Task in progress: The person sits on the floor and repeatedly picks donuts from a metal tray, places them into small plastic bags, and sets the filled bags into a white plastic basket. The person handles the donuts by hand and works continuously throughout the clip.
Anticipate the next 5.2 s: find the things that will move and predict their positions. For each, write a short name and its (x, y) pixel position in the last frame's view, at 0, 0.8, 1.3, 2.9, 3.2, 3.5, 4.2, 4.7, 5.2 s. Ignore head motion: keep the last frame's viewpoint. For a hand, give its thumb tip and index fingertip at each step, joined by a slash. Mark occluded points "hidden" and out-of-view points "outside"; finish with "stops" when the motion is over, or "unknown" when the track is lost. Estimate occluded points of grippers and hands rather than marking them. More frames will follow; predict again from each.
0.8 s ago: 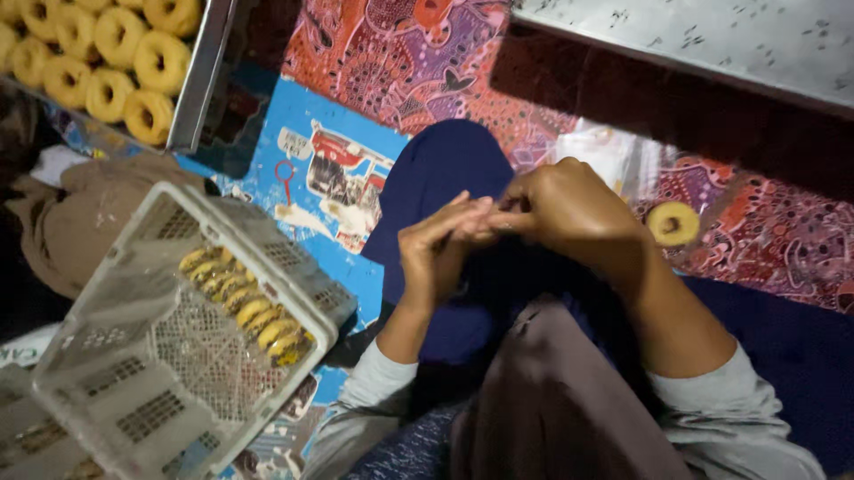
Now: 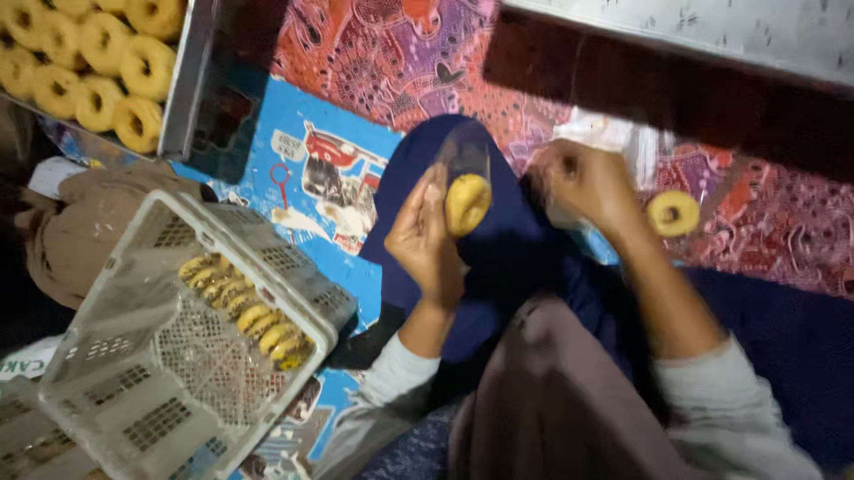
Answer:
plain donut in clear bag: (467, 204) (472, 184) (675, 199) (701, 176) stops
chocolate sprinkle donut: hidden hidden hidden outside (563, 22) (560, 16) (555, 120) (554, 86) (489, 196)
clear plastic bag with yellow label: (596, 144) (596, 144) (603, 175) outside outside outside (538, 72) (567, 82) (500, 208)
left hand: (446, 195)/(452, 169) (442, 194)/(440, 209) (577, 161)/(585, 135) outside outside (534, 2)/outside (471, 50)/(477, 21) (572, 81)/(552, 38) (462, 181)/(467, 168)
right hand: (515, 180)/(509, 140) (507, 199)/(505, 201) (700, 178)/(705, 172) outside (551, 85)/(598, 5) (577, 68)/outside (573, 152)/(587, 95) (571, 114)/(599, 55) (527, 185)/(524, 166)

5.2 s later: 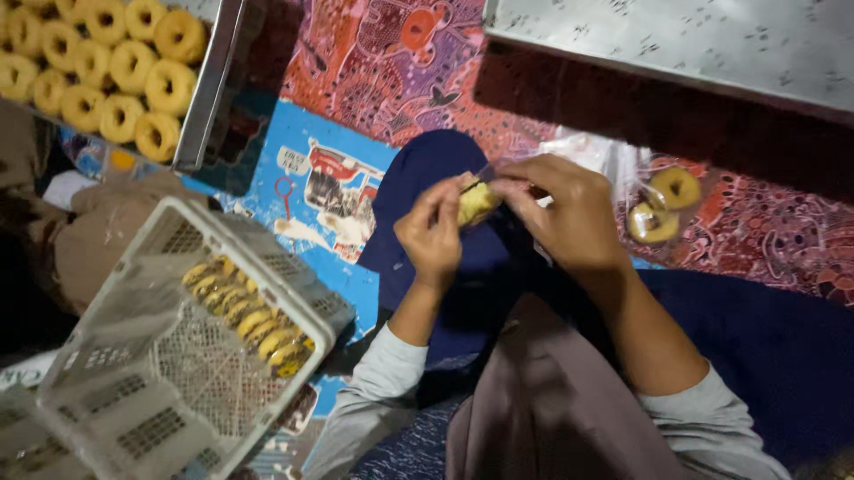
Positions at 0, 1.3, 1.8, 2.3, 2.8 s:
chocolate sprinkle donut: (476, 201) (479, 237) (472, 246) (479, 258) (481, 249)
clear plastic bag with yellow label: (479, 197) (481, 225) (479, 233) (479, 249) (475, 240)
left hand: (452, 188)/(456, 178) (460, 209)/(466, 208) (458, 206)/(462, 207) (416, 221)/(441, 192) (472, 234)/(460, 213)
right hand: (510, 189)/(507, 173) (526, 180)/(489, 194) (556, 152)/(559, 125) (478, 205)/(483, 210) (477, 196)/(490, 210)

